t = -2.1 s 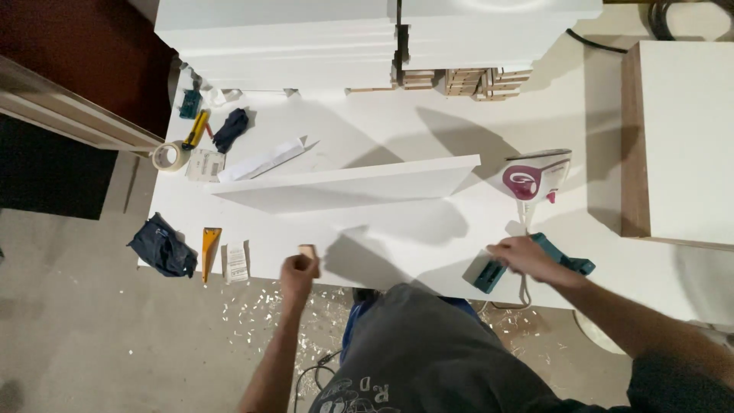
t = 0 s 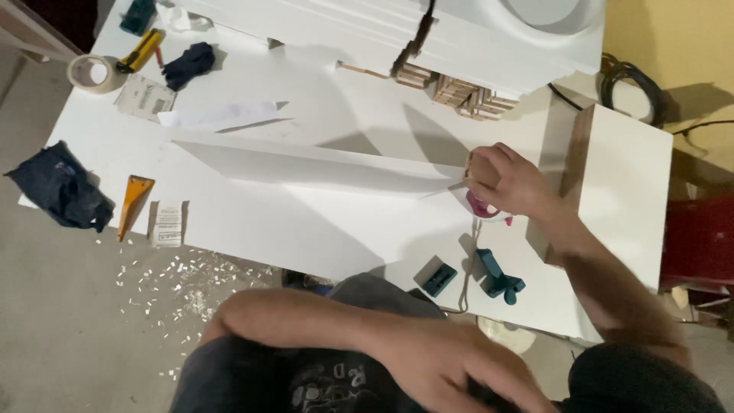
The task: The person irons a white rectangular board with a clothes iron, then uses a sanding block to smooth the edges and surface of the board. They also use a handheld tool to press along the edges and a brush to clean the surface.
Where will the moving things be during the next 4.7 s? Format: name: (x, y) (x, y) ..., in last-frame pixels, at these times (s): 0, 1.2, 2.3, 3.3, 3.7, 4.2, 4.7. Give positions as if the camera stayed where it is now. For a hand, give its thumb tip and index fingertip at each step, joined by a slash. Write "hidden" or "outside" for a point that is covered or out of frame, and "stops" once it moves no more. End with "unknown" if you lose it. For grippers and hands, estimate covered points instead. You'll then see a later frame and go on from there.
white rectangular board: (321, 172) (321, 163) (321, 166) (329, 167) (338, 180) (338, 168) (321, 163)
small wooden sanding block: (479, 170) (306, 138) (326, 157) (409, 170) (250, 146) (202, 118) (385, 150)
left hand: (481, 399)/(532, 380) (244, 153)/(209, 130) (239, 155)/(209, 133) (236, 151)/(206, 125) (247, 155)/(217, 133) (250, 155)/(221, 142) (237, 150)/(206, 128)
right hand: (468, 185)/(475, 154) (293, 155)/(302, 129) (322, 168)/(322, 136) (408, 182)/(410, 153) (244, 156)/(243, 126) (182, 133)/(196, 106) (378, 160)/(383, 137)

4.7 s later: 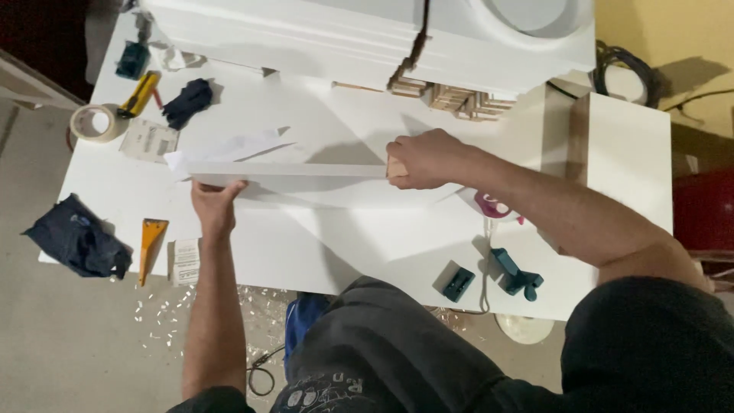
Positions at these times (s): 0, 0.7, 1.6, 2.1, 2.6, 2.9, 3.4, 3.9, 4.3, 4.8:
white rectangular board: (333, 185) (335, 186) (354, 203) (334, 187) (330, 185) (335, 187) (349, 196) stops
small wooden sanding block: (397, 168) (472, 174) (221, 178) (498, 223) (471, 248) stops
teal end cutter with handle: (515, 275) (515, 275) (515, 275) (515, 275) (515, 275) (515, 274) (404, 256) (261, 252) (203, 211) (201, 205)
left hand: (251, 184)/(217, 166) (249, 184)/(213, 163) (261, 194)/(235, 180) (248, 190)/(213, 168) (248, 189)/(207, 169) (253, 188)/(202, 175) (389, 311)/(366, 261) (242, 263)/(245, 256) (166, 209)/(182, 211) (166, 200)/(182, 204)
right hand: (394, 181)/(395, 156) (471, 192)/(470, 165) (213, 202)/(214, 163) (487, 230)/(502, 209) (478, 254)/(487, 244) (509, 263)/(511, 241) (421, 241)/(423, 236) (283, 268)/(275, 235) (219, 237)/(218, 176) (218, 228)/(218, 170)

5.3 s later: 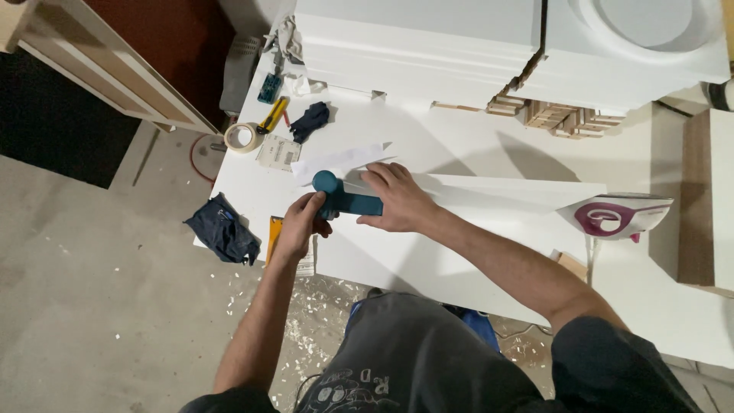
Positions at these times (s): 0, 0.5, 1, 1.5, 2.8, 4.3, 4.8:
white rectangular board: (461, 201) (459, 200) (460, 203) (458, 202) (464, 197) (442, 188) (426, 192)
teal end cutter with handle: (343, 200) (341, 201) (341, 185) (337, 173) (385, 282) (579, 178) (575, 179)
left hand: (324, 191)/(328, 196) (320, 194)/(328, 199) (324, 176)/(330, 186) (326, 160)/(327, 173) (409, 303)/(391, 278) (598, 189)/(574, 178) (566, 191)/(566, 170)
right hand: (358, 221)/(363, 179) (358, 217)/(362, 193) (358, 206)/(363, 173) (352, 190)/(361, 173) (397, 189)/(392, 173) (568, 199)/(568, 202) (578, 188)/(571, 186)

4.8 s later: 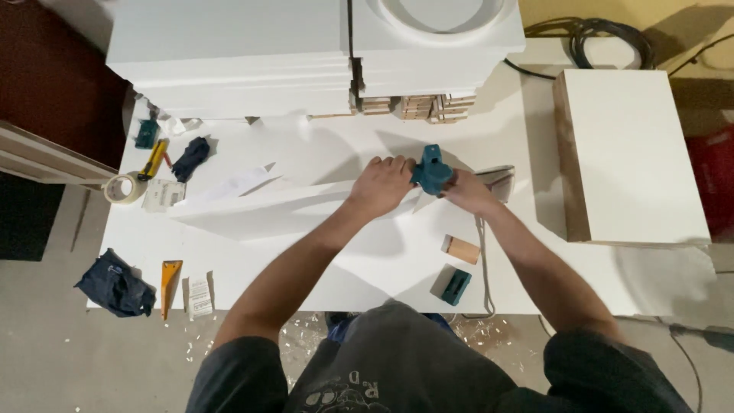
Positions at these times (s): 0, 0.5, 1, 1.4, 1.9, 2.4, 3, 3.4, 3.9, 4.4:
white rectangular board: (304, 209) (302, 210) (300, 211) (307, 206) (312, 209) (314, 239) (314, 270) (319, 267) (329, 264) (322, 267)
teal end cutter with handle: (430, 171) (435, 172) (450, 166) (538, 268) (531, 264) stops
small teal edge trimmer: (455, 286) (455, 286) (455, 286) (455, 286) (455, 286) (455, 286) (455, 286) (455, 286) (455, 286) (401, 336)
left hand: (413, 186)/(408, 166) (416, 188)/(416, 164) (420, 193)/(412, 140) (408, 189)/(410, 156) (312, 215)/(313, 196) (300, 255)/(305, 249) (318, 326)/(325, 310) (323, 324)/(332, 303) (324, 302)/(339, 270) (315, 300)/(333, 272)
right hand: (431, 179)/(432, 177) (438, 174)/(435, 169) (453, 162)/(458, 165) (542, 255)/(544, 261) (542, 257)/(551, 267) (414, 279)/(414, 277) (352, 313)/(358, 313) (343, 316)/(350, 320) (437, 301)/(451, 305) (398, 329)/(411, 330)

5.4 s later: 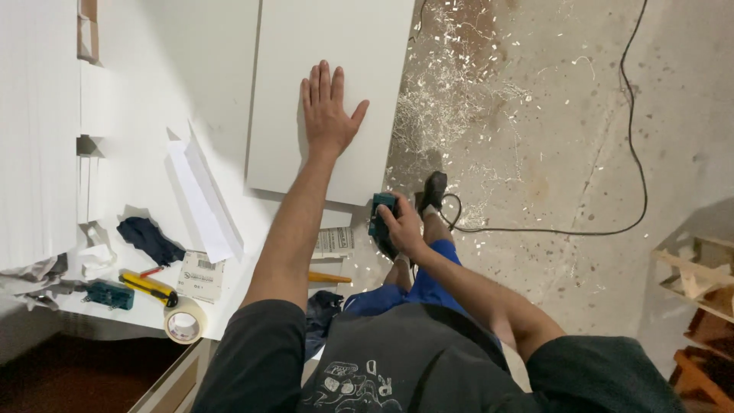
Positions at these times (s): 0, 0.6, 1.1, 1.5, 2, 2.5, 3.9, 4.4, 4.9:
white rectangular board: (330, 80) (332, 78) (330, 67) (331, 59) (336, 46) (332, 32) (325, 80) stops
small wooden sanding block: outside outside outside outside outside outside (373, 237) (392, 257) (384, 269)
small teal edge trimmer: (383, 217) (385, 214) (391, 169) (413, 53) outside outside hidden hidden hidden
sandpaper piece with printed back: (333, 241) (333, 241) (333, 241) (333, 241) (333, 241) (333, 241) (342, 225) (376, 255) (373, 276)
left hand: (366, 100)/(338, 68) (365, 100)/(338, 67) (368, 101)/(344, 68) (368, 95)/(353, 63) (370, 87)/(357, 54) (370, 80)/(357, 52) (340, 234)/(325, 224) (389, 279)/(382, 275) (374, 283)/(372, 264)
right hand: (382, 207)/(387, 194) (384, 203)/(386, 191) (388, 153)/(394, 143) (412, 26)/(415, 31) outside outside (370, 245)/(367, 235) (391, 251)/(382, 258) (368, 287)/(373, 254)

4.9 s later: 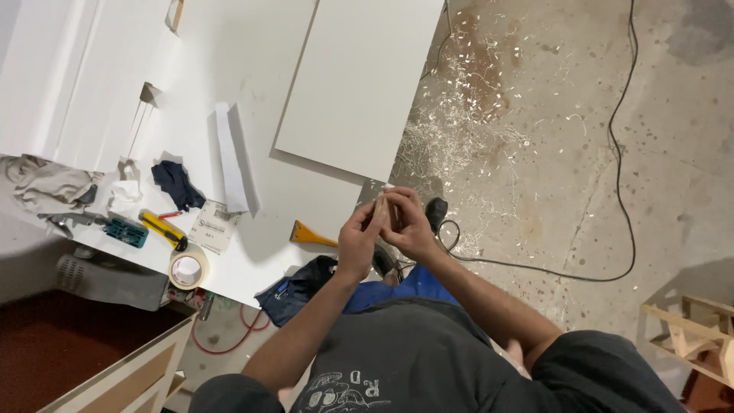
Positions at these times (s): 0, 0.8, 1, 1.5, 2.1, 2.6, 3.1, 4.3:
white rectangular board: (362, 63) (362, 63) (362, 63) (362, 63) (362, 63) (370, 57) (370, 64) (376, 44)
small wooden sanding block: (391, 213) (406, 216) (401, 214) (397, 214) (430, 167) (397, 164) (427, 60) (415, 97)
sandpaper piece with printed back: (382, 213) (383, 205) (384, 211) (388, 213) (429, 170) (391, 164) (424, 56) (409, 95)
left hand: (384, 208)/(383, 201) (381, 211)/(379, 204) (381, 219)/(387, 198) (402, 213)/(400, 203) (393, 129)/(383, 116) (394, 95)/(383, 70) (394, 98)/(386, 74) (397, 92)/(392, 67)
right hand: (376, 225)/(384, 196) (391, 229)/(405, 200) (391, 229)/(405, 200) (389, 240)/(390, 197) (438, 161)/(435, 149) (391, 176)/(401, 160) (419, 71)/(424, 56) (412, 87)/(419, 70)

